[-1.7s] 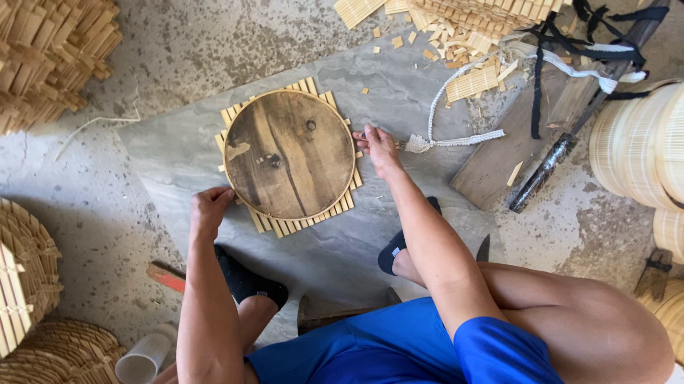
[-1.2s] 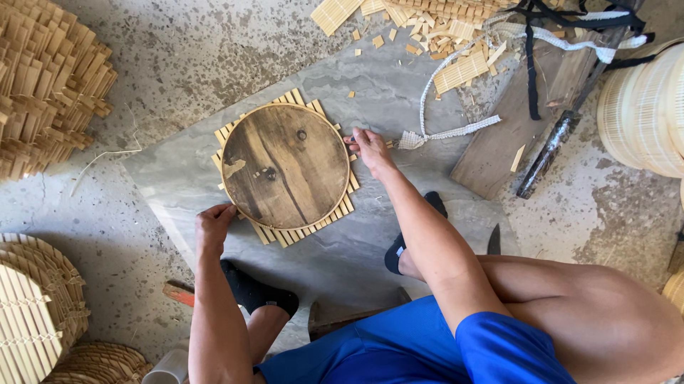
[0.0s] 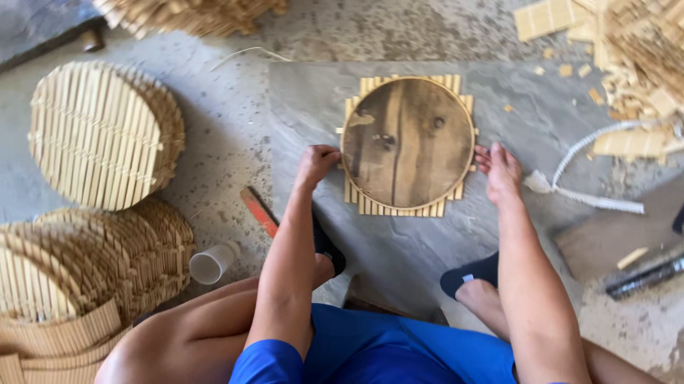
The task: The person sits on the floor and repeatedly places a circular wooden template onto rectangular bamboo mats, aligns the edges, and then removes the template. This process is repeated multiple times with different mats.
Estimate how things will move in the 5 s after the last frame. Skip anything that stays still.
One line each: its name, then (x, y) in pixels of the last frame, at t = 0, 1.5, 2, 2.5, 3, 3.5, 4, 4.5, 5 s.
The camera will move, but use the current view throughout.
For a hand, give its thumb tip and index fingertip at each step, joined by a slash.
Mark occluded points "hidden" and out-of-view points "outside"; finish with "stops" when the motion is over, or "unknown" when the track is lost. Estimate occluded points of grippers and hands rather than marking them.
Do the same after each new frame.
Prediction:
small thin marking tool: hidden hidden hidden (493, 124) (505, 109) hidden hidden hidden hidden
left hand: (339, 154)/(337, 151) (339, 150)/(337, 147) (333, 126)/(331, 124) (416, 175)/(406, 118) stops
right hand: (497, 145)/(486, 148) (498, 142)/(489, 148) (507, 136)/(496, 142) (499, 119)/(492, 122) (499, 117)/(498, 113) (399, 220)/(405, 210) (401, 213)/(406, 208) (396, 216)/(397, 207) (398, 218)/(394, 205)

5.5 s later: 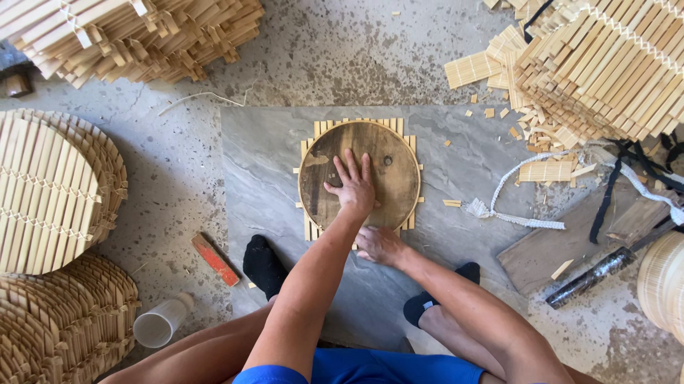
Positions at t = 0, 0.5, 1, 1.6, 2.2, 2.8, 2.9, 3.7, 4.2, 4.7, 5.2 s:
round wooden template: (359, 180) (360, 180) (359, 173) (356, 175) (358, 176) (362, 173) (362, 173) (362, 173) (359, 173) (359, 166) (360, 165)
small thin marking tool: hidden hidden hidden (434, 185) (427, 181) (444, 175) (440, 170) (441, 172) (444, 152) hidden hidden
left hand: (381, 206)/(365, 153) (381, 205)/(365, 153) (382, 201)/(368, 147) (381, 203)/(367, 148) (386, 203)/(369, 150) (293, 185)/(292, 186) (294, 184)/(292, 184) (305, 167)/(300, 166) (368, 189)/(361, 145) (362, 174)/(355, 152) (361, 174)/(357, 146)
right hand: (360, 252)/(354, 236) (355, 249)/(350, 238) (402, 233)/(402, 233) (440, 190)/(436, 186) (440, 186)/(436, 183) (447, 173)/(441, 173) (444, 171)/(437, 171) (443, 172)/(440, 172) (441, 153)/(439, 150) (287, 147)/(286, 143) (293, 135)/(293, 133)

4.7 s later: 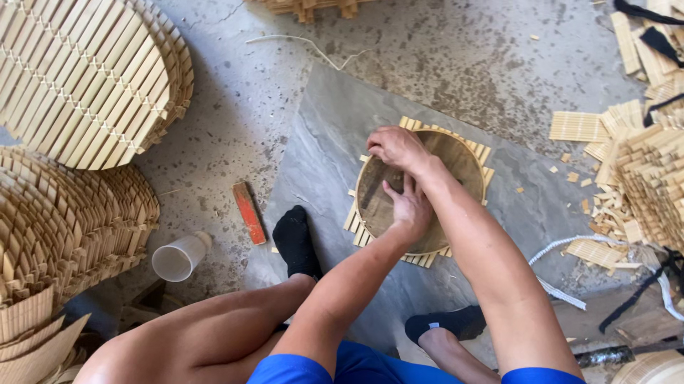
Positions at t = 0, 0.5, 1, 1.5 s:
left hand: (426, 207)/(428, 182) (426, 208)/(435, 179) (426, 208)/(440, 178) (431, 240)/(447, 183)
right hand: (371, 151)/(371, 147) (379, 139)/(379, 136) (423, 133)/(424, 131) (491, 169)/(494, 169)

